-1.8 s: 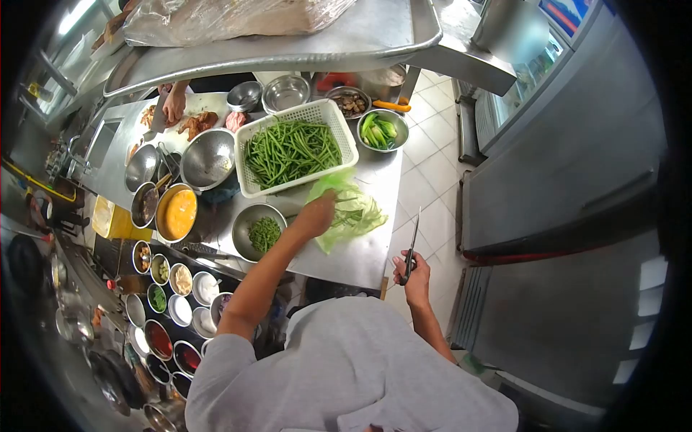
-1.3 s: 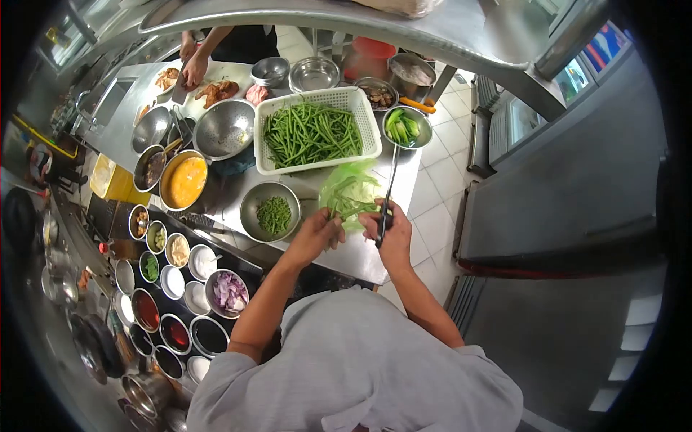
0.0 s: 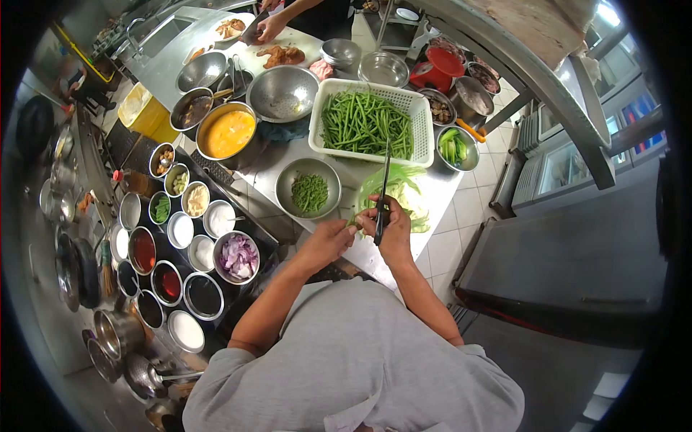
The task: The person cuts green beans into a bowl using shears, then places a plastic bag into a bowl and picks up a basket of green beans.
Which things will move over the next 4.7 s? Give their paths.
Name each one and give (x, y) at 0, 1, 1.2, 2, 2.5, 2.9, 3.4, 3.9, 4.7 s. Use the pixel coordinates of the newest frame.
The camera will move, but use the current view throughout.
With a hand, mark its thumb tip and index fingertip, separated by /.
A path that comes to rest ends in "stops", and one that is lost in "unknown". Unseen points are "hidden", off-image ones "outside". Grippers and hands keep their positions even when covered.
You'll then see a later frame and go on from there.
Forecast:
black-handled kitchen shears: (383, 199) (355, 239) (356, 235) (357, 234) (356, 234) (353, 234) (345, 219) (353, 217) (334, 229)
small bunch of green beans: (353, 222) (310, 213) (309, 211) (312, 213) (308, 211) (312, 214) (311, 201) (299, 191) (290, 186)
left hand: (355, 226)/(353, 238) (307, 216)/(307, 225) (306, 214)/(311, 222) (311, 218)/(313, 228) (307, 212)/(312, 222) (311, 218)/(311, 229) (312, 203)/(310, 212) (303, 183)/(305, 182) (282, 178)/(282, 177)
right hand: (360, 213)/(372, 195) (350, 262)/(348, 242) (349, 257)/(350, 238) (350, 254)/(349, 234) (350, 254)/(348, 234) (347, 254)/(346, 234) (340, 236)/(347, 225) (344, 235)/(352, 228) (324, 243)/(329, 242)

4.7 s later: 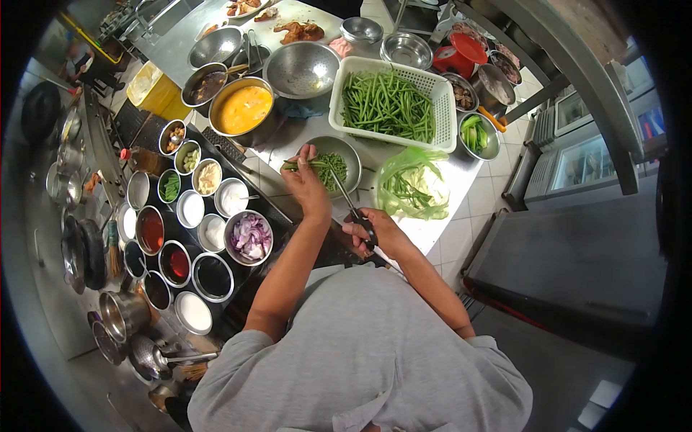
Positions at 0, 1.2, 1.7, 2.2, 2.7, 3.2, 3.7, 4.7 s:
black-handled kitchen shears: (355, 212) (358, 211) (362, 203) (357, 212) (392, 202) (469, 239) (473, 250) (424, 187)
left hand: (301, 156)/(300, 155) (312, 156)/(311, 154) (313, 157)/(314, 156) (320, 159)/(322, 159) (327, 130)/(330, 129) (425, 182)/(424, 181) (405, 190)/(405, 187) (389, 186)/(391, 187)
right hand: (344, 226)/(348, 225) (347, 226)/(353, 221) (349, 216)/(357, 210) (342, 225)/(351, 217) (377, 212)/(383, 207) (459, 241)/(456, 238) (463, 250)/(462, 248) (400, 195)/(412, 181)

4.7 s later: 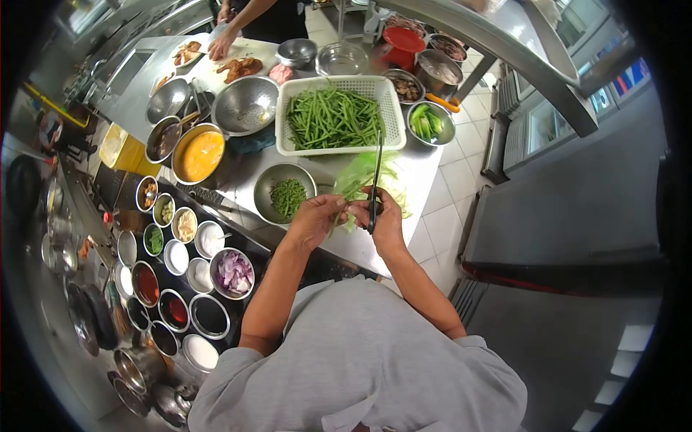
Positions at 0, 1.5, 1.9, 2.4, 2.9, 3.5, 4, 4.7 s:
black-handled kitchen shears: (374, 190) (317, 225) (317, 227) (323, 215) (328, 193) (337, 193) (311, 235) (310, 231)
small bunch of green beans: (342, 208) (273, 205) (279, 213) (282, 212) (315, 221) (280, 207) (256, 202) (269, 213)
left hand: (340, 198)/(344, 198) (266, 211)/(267, 214) (271, 219)/(273, 221) (274, 219)/(279, 220) (314, 235)/(314, 230) (289, 208)/(290, 213) (261, 197)/(264, 196) (279, 202)/(276, 203)
right hand: (351, 204)/(363, 187) (312, 246)/(319, 235) (310, 246)/(317, 235) (314, 227)/(319, 221) (311, 214)/(320, 196) (321, 209)/(329, 195) (300, 251)/(307, 244) (298, 243)/(305, 238)

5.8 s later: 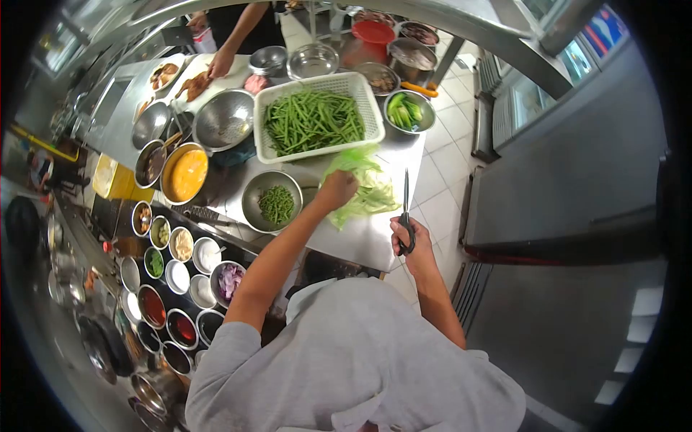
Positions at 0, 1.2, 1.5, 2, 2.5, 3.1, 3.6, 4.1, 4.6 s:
black-handled kitchen shears: (405, 216) (396, 221) (363, 230) (336, 207) (353, 193) (369, 203) (316, 226) (310, 221) (315, 228)
green plastic bag: (360, 187) (354, 189) (332, 199) (322, 200) (334, 197) (341, 191) (350, 188) stops
small bunch of green beans: hidden hidden hidden hidden (315, 216) (291, 214) (277, 216) (261, 206) (262, 202)
left hand: (355, 181)/(352, 183) (341, 190)/(340, 189) (310, 216)/(309, 223) (308, 216)/(310, 222) (321, 214)/(324, 213) (287, 211)/(291, 212) (273, 213)/(278, 213) (259, 204)/(263, 204) (262, 196)/(265, 199)
right hand: (396, 221)/(393, 221) (386, 231)/(388, 226) (355, 246)/(357, 236) (339, 216)/(343, 198) (345, 208)/(356, 183) (354, 204)/(363, 185) (309, 243)/(316, 234) (304, 233)/(312, 232) (310, 245)/(313, 241)

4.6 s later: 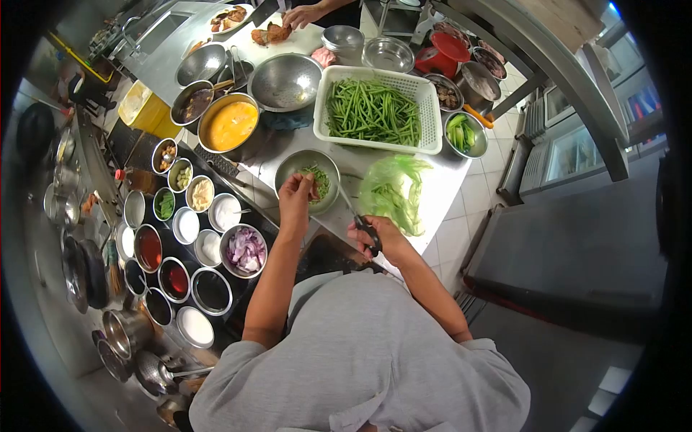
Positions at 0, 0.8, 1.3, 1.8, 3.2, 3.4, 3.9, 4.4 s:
black-handled kitchen shears: (358, 219) (370, 217) (400, 207) (393, 212) (380, 189) (378, 191) (372, 185) (357, 184)
steel bowl of chopped green beans: (307, 180) (302, 176) (295, 158) stops
few green bean pieces: hidden (347, 186) (353, 182) (353, 186) (353, 201) (353, 202) (346, 206) (333, 209)
left hand: (311, 171)/(313, 175) (332, 215)/(326, 208) (345, 181)/(348, 174) (344, 178)/(342, 173) (344, 206)/(348, 210) (347, 205)/(353, 216) (338, 215)/(342, 218) (328, 215)/(333, 215)
right hand: (348, 234)/(351, 231) (364, 230)/(373, 224) (389, 215)/(398, 214) (382, 223)/(391, 214) (355, 202)/(370, 187) (354, 204)/(367, 189) (350, 200)/(361, 185) (336, 200)/(348, 183)

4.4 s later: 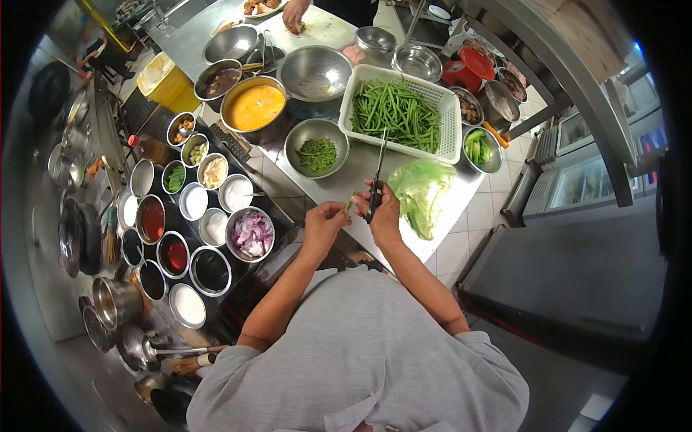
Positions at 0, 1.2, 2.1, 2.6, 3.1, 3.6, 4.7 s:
black-handled kitchen shears: (376, 181) (349, 185) (348, 196) (344, 185) (346, 185) (428, 220) (443, 226)
few green bean pieces: (350, 203) (318, 158) (301, 139) (312, 149) (305, 149) hidden hidden
left hand: (344, 208)/(348, 209) (321, 164)/(320, 167) (304, 135)/(305, 138) (315, 146)/(315, 149) (311, 143)/(309, 146) (384, 90)/(380, 100) (402, 258)/(404, 254)
right hand: (354, 195)/(367, 180) (337, 196)/(346, 194) (336, 206)/(341, 206) (333, 193)/(338, 198) (334, 192)/(345, 201) (423, 226)/(416, 225) (426, 229)/(442, 227)

